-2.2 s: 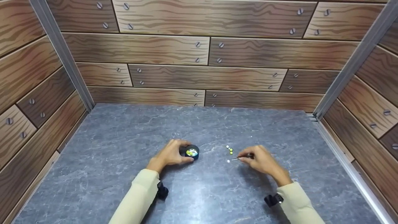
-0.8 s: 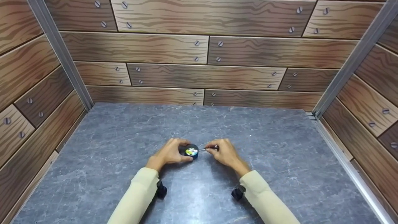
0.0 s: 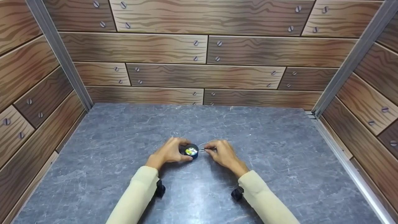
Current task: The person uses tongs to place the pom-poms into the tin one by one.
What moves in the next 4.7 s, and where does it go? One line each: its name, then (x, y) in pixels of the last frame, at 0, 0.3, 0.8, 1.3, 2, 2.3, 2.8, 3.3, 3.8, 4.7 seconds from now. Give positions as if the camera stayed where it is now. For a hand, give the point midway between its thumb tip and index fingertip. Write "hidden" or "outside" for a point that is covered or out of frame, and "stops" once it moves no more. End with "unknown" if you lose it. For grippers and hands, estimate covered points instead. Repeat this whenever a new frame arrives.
small metal tongs: (206, 149) (208, 149) (216, 147) (239, 147) (243, 150) (242, 150) (241, 150) (241, 150) (240, 149) (236, 147)
right hand: (211, 151) (212, 151) (221, 149) (242, 149) (246, 152) (245, 152) (244, 152) (244, 152) (244, 151) (239, 148)

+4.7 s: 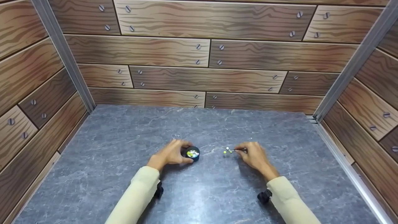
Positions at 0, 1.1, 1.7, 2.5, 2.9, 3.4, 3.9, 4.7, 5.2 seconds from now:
small metal tongs: (237, 150) (214, 146) (209, 150) (214, 147) (228, 145) (240, 148) stops
yellow-green pom-pom: (225, 152) (203, 149) (197, 153) hidden hidden hidden hidden hidden hidden
right hand: (240, 152) (218, 148) (213, 152) (219, 149) (232, 147) (245, 150) (248, 152) (245, 152) (244, 153)

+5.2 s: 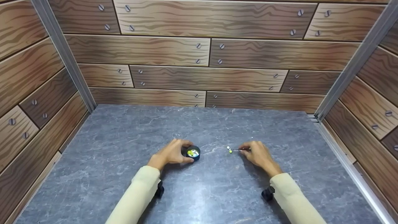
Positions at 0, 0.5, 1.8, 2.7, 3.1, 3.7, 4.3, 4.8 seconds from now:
small metal tongs: (241, 150) (240, 148) (224, 146) (213, 147) (209, 147) (207, 148) (208, 150) (213, 148)
yellow-green pom-pom: (230, 151) (229, 150) (213, 148) (203, 149) (199, 151) (195, 151) (195, 151) hidden
right hand: (245, 152) (244, 150) (228, 148) (218, 149) (214, 150) (212, 151) (213, 152) (217, 150)

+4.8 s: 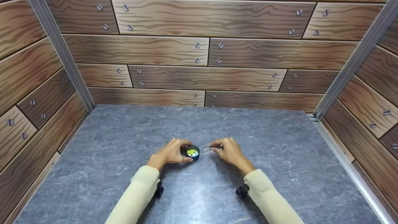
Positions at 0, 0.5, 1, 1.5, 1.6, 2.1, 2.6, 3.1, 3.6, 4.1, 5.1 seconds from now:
small metal tongs: (213, 147) (227, 144) (238, 146) (240, 147) (240, 147) (238, 146) stops
right hand: (217, 149) (231, 146) (241, 148) stops

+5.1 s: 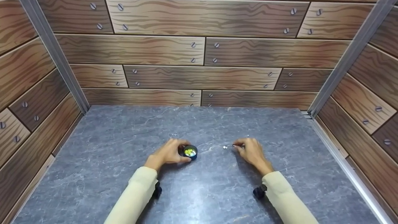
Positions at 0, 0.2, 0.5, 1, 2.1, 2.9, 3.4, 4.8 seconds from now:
small metal tongs: (234, 146) (233, 146) (233, 145) (234, 146) (222, 144) (212, 146) stops
white pom-pom: (224, 147) (224, 147) (224, 147) (224, 148) (211, 147) (202, 148) (197, 149) hidden
right hand: (239, 148) (237, 147) (237, 147) (239, 148) (227, 146) (217, 148) stops

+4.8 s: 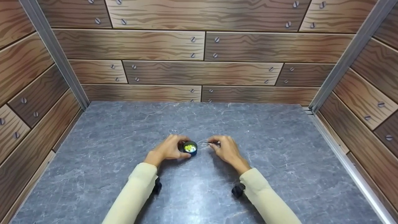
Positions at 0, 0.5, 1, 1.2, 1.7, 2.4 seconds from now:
small metal tongs: (210, 143) (223, 142) (236, 143) (237, 143) (240, 144) hidden
right hand: (215, 145) (227, 145) (239, 145) (242, 146) (245, 147) unknown

